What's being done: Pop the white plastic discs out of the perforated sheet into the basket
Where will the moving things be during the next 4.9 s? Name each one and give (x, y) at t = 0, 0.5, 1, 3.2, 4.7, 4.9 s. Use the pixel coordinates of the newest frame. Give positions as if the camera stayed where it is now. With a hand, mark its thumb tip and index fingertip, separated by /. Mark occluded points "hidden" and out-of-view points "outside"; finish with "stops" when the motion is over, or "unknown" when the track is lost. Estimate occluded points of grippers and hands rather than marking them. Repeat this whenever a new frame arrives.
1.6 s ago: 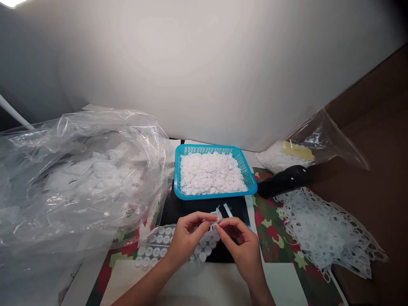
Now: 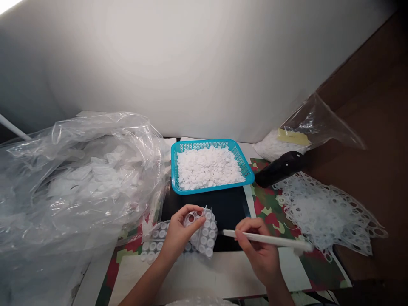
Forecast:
perforated plastic sheet with white discs: (193, 234) (191, 237) (183, 233) (187, 179) (194, 176) (194, 175)
white craft knife: (266, 240) (240, 249) (236, 255) (224, 174) (225, 176) (229, 171)
left hand: (204, 216)/(203, 212) (204, 221)/(209, 211) (203, 243)/(213, 233) (198, 166)/(199, 154) (202, 168)/(202, 151) (202, 168)/(203, 149)
right hand: (238, 230)/(241, 236) (219, 234)/(210, 224) (218, 239)/(208, 230) (214, 173)/(202, 159) (214, 167)/(203, 156) (216, 163)/(207, 153)

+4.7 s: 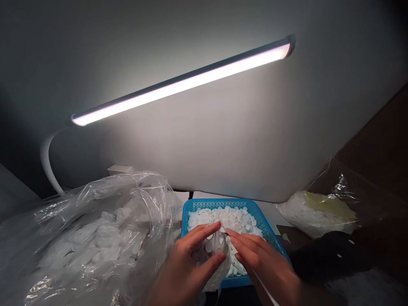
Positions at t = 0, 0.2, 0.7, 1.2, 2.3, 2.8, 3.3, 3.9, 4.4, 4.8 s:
perforated plastic sheet with white discs: (214, 268) (215, 268) (203, 272) (207, 271) (205, 271) (209, 271) (207, 281) (194, 278) (195, 290) (196, 298)
white craft knife: (258, 279) (264, 272) (281, 259) (276, 271) (255, 276) (280, 261) (278, 259) (234, 251) (225, 305) (294, 281)
blue plastic basket of white discs: (231, 238) (231, 238) (231, 238) (231, 238) (231, 238) (231, 238) (231, 238) (232, 239) (242, 274) (239, 283)
left hand: (223, 253)/(222, 224) (223, 253)/(224, 222) (211, 242)/(212, 217) (213, 243)/(215, 218) (212, 241)/(215, 217) (211, 243)/(216, 219) (207, 256)/(214, 228) (202, 241)/(203, 210) (206, 248)/(209, 215) (214, 256)/(215, 220)
right hand: (240, 256)/(226, 240) (243, 251)/(231, 236) (252, 237)/(246, 228) (237, 251)/(230, 242) (225, 244)/(214, 233) (248, 230)/(240, 219) (253, 228)/(247, 215) (225, 268)/(228, 283) outside (243, 266)/(233, 258)

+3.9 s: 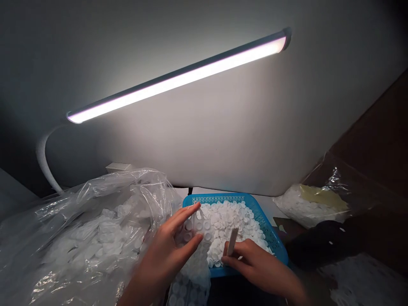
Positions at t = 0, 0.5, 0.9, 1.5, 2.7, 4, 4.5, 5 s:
perforated plastic sheet with white discs: (194, 268) (196, 278) (197, 286) stops
white craft knife: (233, 242) (224, 291) (288, 265) (249, 288) (273, 251) (266, 266) (274, 259) (275, 256)
blue plastic basket of white discs: (231, 231) (240, 263) (237, 272) stops
left hand: (201, 233)/(202, 205) (206, 240)/(208, 209) (213, 247)/(214, 213) (210, 246)/(214, 215) (212, 242)/(213, 212) (210, 241)/(211, 212) stops
right hand: (224, 258)/(227, 272) outside (240, 254)/(231, 247) (217, 253)/(206, 250) (233, 241)/(226, 243) (226, 248)/(219, 246) (230, 245)/(225, 246) (233, 244)/(227, 247)

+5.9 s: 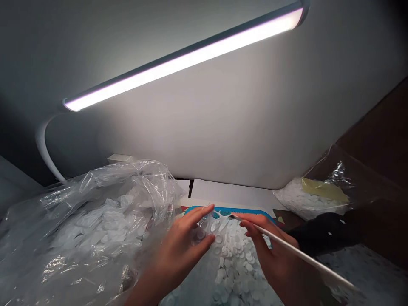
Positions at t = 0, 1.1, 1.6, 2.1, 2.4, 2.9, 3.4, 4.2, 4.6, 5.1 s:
perforated plastic sheet with white discs: (203, 270) (202, 270) (205, 267) (199, 271) (198, 272) (197, 274) (200, 300) stops
white craft knife: (290, 248) (256, 227) (267, 221) (270, 245) (262, 246) (245, 278) (274, 303) outside outside outside
right hand: (245, 225)/(234, 217) (242, 229)/(232, 239) (247, 223)/(241, 235) (230, 236)/(224, 238) (225, 239)/(218, 241) (213, 244)/(206, 243) (232, 269)/(220, 260) (225, 283)/(216, 278) (219, 286)/(209, 279) (237, 293)/(226, 275)

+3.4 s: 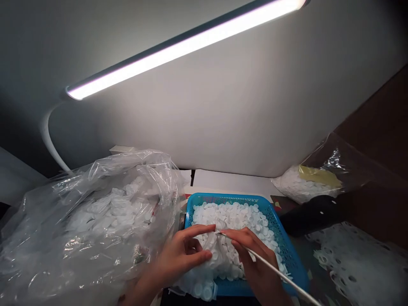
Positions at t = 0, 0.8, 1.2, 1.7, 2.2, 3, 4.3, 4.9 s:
white craft knife: (269, 266) (259, 275) (253, 289) (264, 285) (288, 269) (239, 299) (237, 299) (244, 300)
left hand: (215, 252)/(218, 228) (210, 251)/(211, 230) (208, 251)/(212, 229) (210, 254)/(211, 228) (207, 253)/(208, 220) (204, 257)/(210, 223) (204, 259)/(209, 222) (207, 258)/(210, 222)
right hand: (233, 243)/(222, 235) (226, 255)/(219, 251) (222, 257)/(212, 252) (237, 261)/(228, 246) (249, 247)/(242, 240) (210, 264)/(203, 257) (211, 269)/(204, 262) (214, 268)/(205, 257)

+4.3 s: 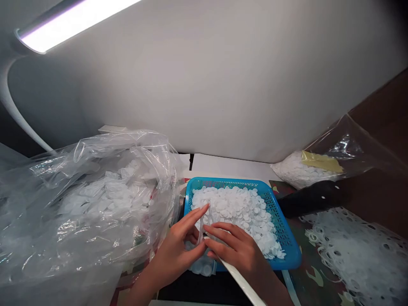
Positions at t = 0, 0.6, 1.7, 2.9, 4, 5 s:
white craft knife: (237, 276) (245, 279) (264, 264) (268, 259) (238, 219) (270, 230)
left hand: (204, 240)/(210, 206) (207, 239)/(210, 206) (208, 241)/(208, 204) (206, 242)/(209, 205) (205, 241)/(214, 217) (206, 231)/(211, 217)
right hand: (211, 250)/(204, 243) (215, 250)/(206, 240) (230, 248)/(219, 243) (242, 238)/(232, 225) (232, 217)/(221, 222) (241, 222)/(231, 221)

